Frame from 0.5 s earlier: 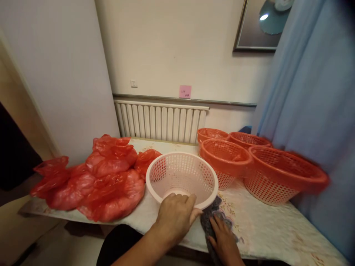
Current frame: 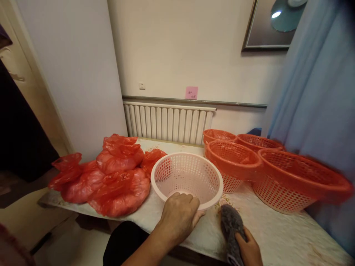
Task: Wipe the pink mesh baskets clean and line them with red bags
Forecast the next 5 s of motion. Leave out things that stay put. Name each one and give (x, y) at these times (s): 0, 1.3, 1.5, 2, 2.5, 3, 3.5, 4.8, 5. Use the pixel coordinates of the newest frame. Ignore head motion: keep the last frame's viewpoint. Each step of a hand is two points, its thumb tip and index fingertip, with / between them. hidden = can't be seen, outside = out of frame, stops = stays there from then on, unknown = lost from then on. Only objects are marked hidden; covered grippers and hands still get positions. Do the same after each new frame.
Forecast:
gray fuzzy cloth: (233, 231) (208, 203) (205, 216) (205, 217) (195, 207) (201, 201) (192, 206) (206, 194) (205, 196)
left hand: (200, 213)/(195, 210) (187, 202)/(187, 209) (178, 200)/(175, 208) (186, 207)/(197, 198) (181, 205)/(190, 197) (178, 203)/(183, 203) (176, 205)/(177, 204) (172, 189)/(170, 196) (172, 189)/(172, 196)
right hand: (236, 228)/(234, 223) (215, 194)/(208, 193) (217, 190)/(211, 192) (215, 189)/(208, 185) (186, 214)/(188, 198) (200, 212)/(197, 195) (190, 209)/(191, 197) (207, 200)/(205, 188) (204, 200)/(202, 188)

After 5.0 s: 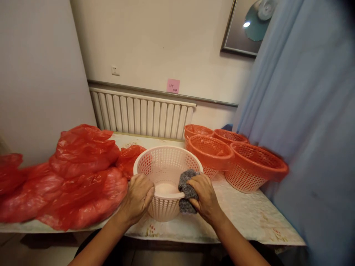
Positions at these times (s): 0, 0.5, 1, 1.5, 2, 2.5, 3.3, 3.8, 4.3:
pale pink mesh basket: (167, 183) (171, 179) (171, 180) (172, 179) (174, 178) (175, 180) (193, 188) (186, 192) hidden
gray fuzzy cloth: (188, 191) (181, 197) (191, 191) (191, 190) (198, 175) (206, 172) (209, 173) (197, 181) (171, 185)
left hand: (155, 188)/(154, 196) (166, 191)/(164, 200) (166, 193)/(165, 200) (164, 195)/(164, 201) (161, 192)/(158, 197) (170, 201)/(160, 198) (177, 181)/(173, 188) (170, 188)/(171, 190) unknown
right hand: (187, 195)/(185, 184) (181, 201)/(180, 188) (192, 197)/(189, 184) (193, 199)/(190, 184) (206, 183)/(202, 173) (215, 175)/(213, 165) (213, 174)/(213, 168) (199, 185)/(196, 177) (162, 204)/(164, 181)

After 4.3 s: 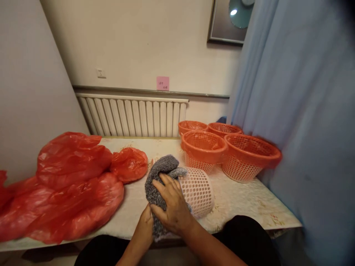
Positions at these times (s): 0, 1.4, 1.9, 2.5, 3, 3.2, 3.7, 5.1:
pale pink mesh basket: hidden (176, 194) (173, 195) (172, 199) (174, 195) (173, 194) (172, 197) (170, 200)
gray fuzzy cloth: (161, 186) (167, 185) (193, 178) (205, 191) (165, 187) (170, 183) (204, 188) (203, 189)
right hand: (154, 207)/(153, 183) (162, 202)/(159, 182) (193, 176)/(191, 167) (206, 189)/(207, 178) (164, 204)/(157, 185) (173, 189)/(167, 175) (208, 184)/(207, 176) (206, 191)/(204, 178)

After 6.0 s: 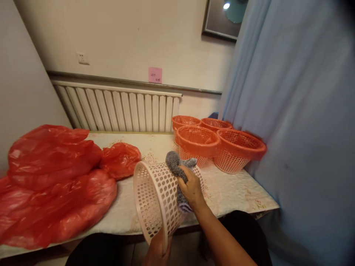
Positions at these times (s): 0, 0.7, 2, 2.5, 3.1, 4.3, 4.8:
pale pink mesh basket: (165, 199) (166, 200) (174, 191) (169, 191) (168, 192) (168, 195) (169, 190)
gray fuzzy cloth: (180, 176) (185, 178) (173, 185) (178, 176) (191, 174) (190, 174) (170, 184)
left hand: (174, 237)/(179, 224) (177, 201)/(176, 190) (178, 213)/(177, 196) (183, 215)/(181, 204) (169, 189)/(167, 183) (182, 215)/(183, 200) (182, 215)/(182, 199)
right hand: (181, 178)/(176, 167) (187, 181)/(183, 170) (178, 211)/(171, 191) (185, 184)/(178, 172) (194, 175)/(190, 165) (191, 179)/(187, 168) (180, 208)/(171, 194)

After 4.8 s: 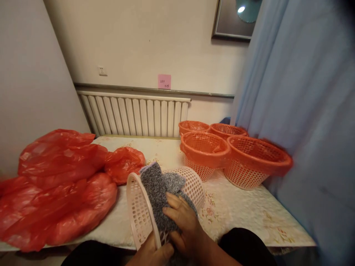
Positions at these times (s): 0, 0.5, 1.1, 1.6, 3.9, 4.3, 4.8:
pale pink mesh basket: (164, 205) (162, 213) (155, 207) (157, 208) (164, 207) stops
gray fuzzy cloth: (165, 199) (194, 187) (177, 192) (181, 187) (198, 186) (174, 195) (194, 188)
left hand: (174, 241)/(178, 219) (182, 256)/(179, 221) (165, 202)/(169, 189) (164, 218)/(169, 204) (167, 213)/(168, 198) (170, 211)/(174, 194) (178, 237)/(181, 213)
right hand: (173, 230)/(163, 211) (198, 187)/(194, 175) (182, 212)/(175, 195) (188, 197)/(182, 183) (202, 184)/(198, 173) (182, 217)/(175, 199) (197, 188)/(194, 177)

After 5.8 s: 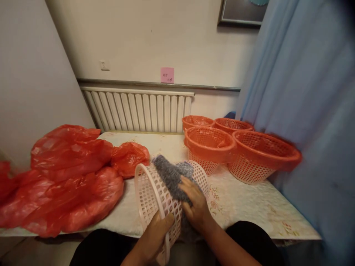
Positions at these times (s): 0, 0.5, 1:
gray fuzzy cloth: (177, 185) (193, 181) (188, 180)
left hand: (172, 211)/(180, 197) (175, 218)/(180, 201) (185, 239)/(187, 217)
right hand: (188, 201)/(179, 186) (196, 195)/(190, 179) (195, 189)/(187, 175)

